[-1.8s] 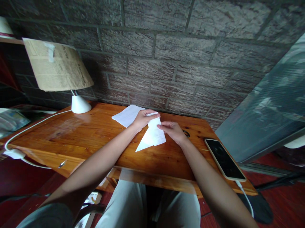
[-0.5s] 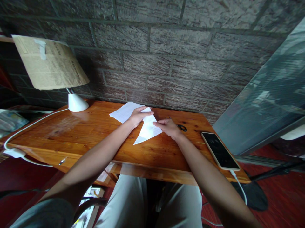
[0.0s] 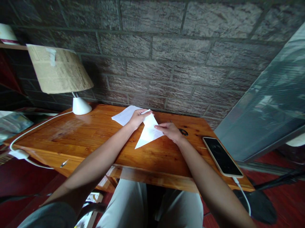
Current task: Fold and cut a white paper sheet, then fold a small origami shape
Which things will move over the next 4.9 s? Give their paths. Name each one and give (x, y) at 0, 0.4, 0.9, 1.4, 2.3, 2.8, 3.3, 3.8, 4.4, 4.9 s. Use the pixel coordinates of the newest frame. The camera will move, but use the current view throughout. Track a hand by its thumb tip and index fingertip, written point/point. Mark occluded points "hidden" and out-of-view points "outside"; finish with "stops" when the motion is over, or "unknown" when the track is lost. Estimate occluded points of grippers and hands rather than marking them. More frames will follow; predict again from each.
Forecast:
white paper sheet: (149, 132) (150, 131) (150, 130) (148, 130) (154, 124) (158, 134) (158, 134) (164, 129) (162, 127) (155, 133)
left hand: (153, 111)/(153, 113) (156, 117)/(154, 111) (153, 112)/(151, 111) (155, 113)/(154, 111) (147, 107)/(145, 104) (157, 126)/(158, 127) (158, 126)/(158, 127) (154, 128)/(154, 129) (153, 118)/(153, 118) (158, 122)/(154, 127)
right hand: (154, 126)/(154, 130) (155, 126)/(156, 129) (155, 127)/(156, 131) (154, 129)/(155, 132) (161, 119)/(160, 121) (160, 124)/(159, 123) (160, 121)/(159, 122) (169, 115)/(168, 116) (167, 115)/(166, 116) (159, 121)/(159, 120)

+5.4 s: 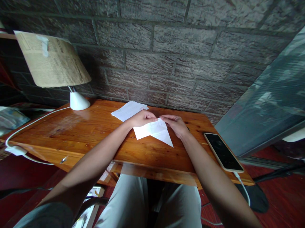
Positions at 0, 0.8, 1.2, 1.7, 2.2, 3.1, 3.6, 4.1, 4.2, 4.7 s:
white paper sheet: (154, 130) (163, 121) (156, 122) (154, 120) (154, 119) stops
black-handled scissors: (187, 128) (187, 128) (187, 128) (176, 126) (172, 127) (170, 133) (173, 136) (171, 133) (172, 135) (168, 132)
left hand: (158, 120)/(156, 124) (150, 115)/(147, 119) (154, 114)/(154, 109) (155, 129)/(158, 119) (152, 124)/(158, 121) (153, 124)/(157, 122) (155, 125)/(159, 122) stops
right hand: (160, 118)/(159, 117) (170, 113)/(172, 112) (165, 119)/(168, 117) (176, 127)/(174, 125) (174, 131)/(173, 129) (169, 132)/(170, 130) (168, 134)/(173, 137) (167, 134)/(172, 135) (168, 135)/(173, 136) (164, 131)/(170, 133)

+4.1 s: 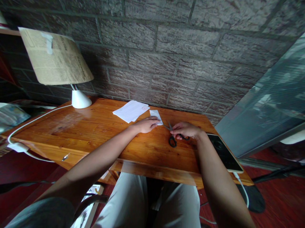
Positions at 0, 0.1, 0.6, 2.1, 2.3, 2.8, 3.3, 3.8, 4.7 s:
white paper sheet: (156, 118) (156, 118) (156, 117) hidden (167, 139) stops
black-handled scissors: (173, 134) (174, 135) (171, 132) (174, 167) (177, 170) (180, 171) (180, 171) (181, 172) (180, 169)
right hand: (169, 134)/(174, 135) (170, 135)/(174, 136) (166, 131)/(171, 133) (171, 161)/(176, 148) (177, 167)/(178, 152) (187, 174)/(179, 160) (190, 179)/(179, 160) (190, 179)/(181, 161) (189, 175)/(179, 158)

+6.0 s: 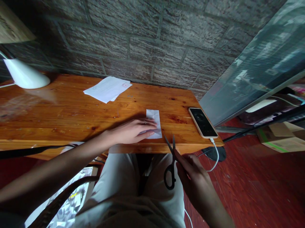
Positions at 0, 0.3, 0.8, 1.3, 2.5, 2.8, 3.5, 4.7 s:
white paper sheet: (153, 124) (154, 124) (154, 125) (154, 125) (156, 131) (156, 131) (156, 131) (155, 135)
black-handled scissors: (173, 161) (172, 160) (165, 151) (163, 148) (165, 151) (163, 147) stops
left hand: (152, 135)/(159, 130) (152, 133)/(160, 131) (152, 136)/(156, 136) (152, 136)/(160, 126) (150, 141)/(162, 132) (150, 143)/(161, 131) stops
right hand: (180, 164)/(172, 150) (179, 163)/(170, 149) (172, 153)/(165, 142) (169, 150)/(163, 140) (171, 155)/(166, 144) (167, 150)/(162, 138) (169, 149)/(164, 139) (168, 153)/(165, 142)

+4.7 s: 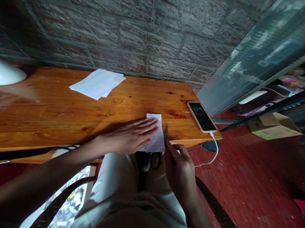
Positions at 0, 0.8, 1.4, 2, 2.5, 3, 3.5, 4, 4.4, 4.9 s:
white paper sheet: (154, 133) (155, 135) (155, 135) (155, 136) (155, 136) (155, 138) (148, 144) (134, 106) (148, 93) (145, 83)
black-handled scissors: (164, 146) (165, 146) (165, 144) (167, 140) (166, 137) (180, 139) (172, 108) (165, 95) (171, 90) (178, 89)
left hand: (150, 142)/(160, 130) (150, 143)/(161, 132) (149, 143)/(160, 132) (150, 144)/(161, 133) (151, 142)/(160, 130) (152, 142)/(162, 129) (141, 165)/(151, 135) (122, 110)/(132, 103) (137, 94)/(148, 92) (138, 91)/(146, 88)
right hand: (168, 151)/(164, 139) (168, 150)/(165, 138) (170, 146)/(165, 136) (171, 143)/(167, 134) (170, 141)/(165, 133) (182, 141)/(179, 135) (177, 107)/(172, 105) (168, 94)/(165, 93) (176, 89)/(173, 90) (146, 89)/(149, 84)

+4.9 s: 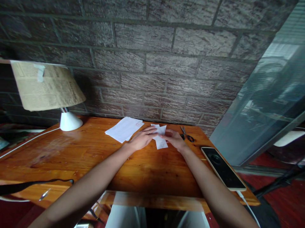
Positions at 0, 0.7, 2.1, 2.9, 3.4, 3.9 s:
white paper sheet: (159, 131) (153, 122) (154, 127) (154, 138) (152, 139) (152, 140)
white paper offcut strip: (162, 143) hidden (173, 145) stops
left hand: (152, 138)/(159, 135) (149, 128)/(152, 124) (147, 125)/(148, 126) (143, 127)/(148, 127) (152, 135)/(152, 136) (154, 132)/(149, 138)

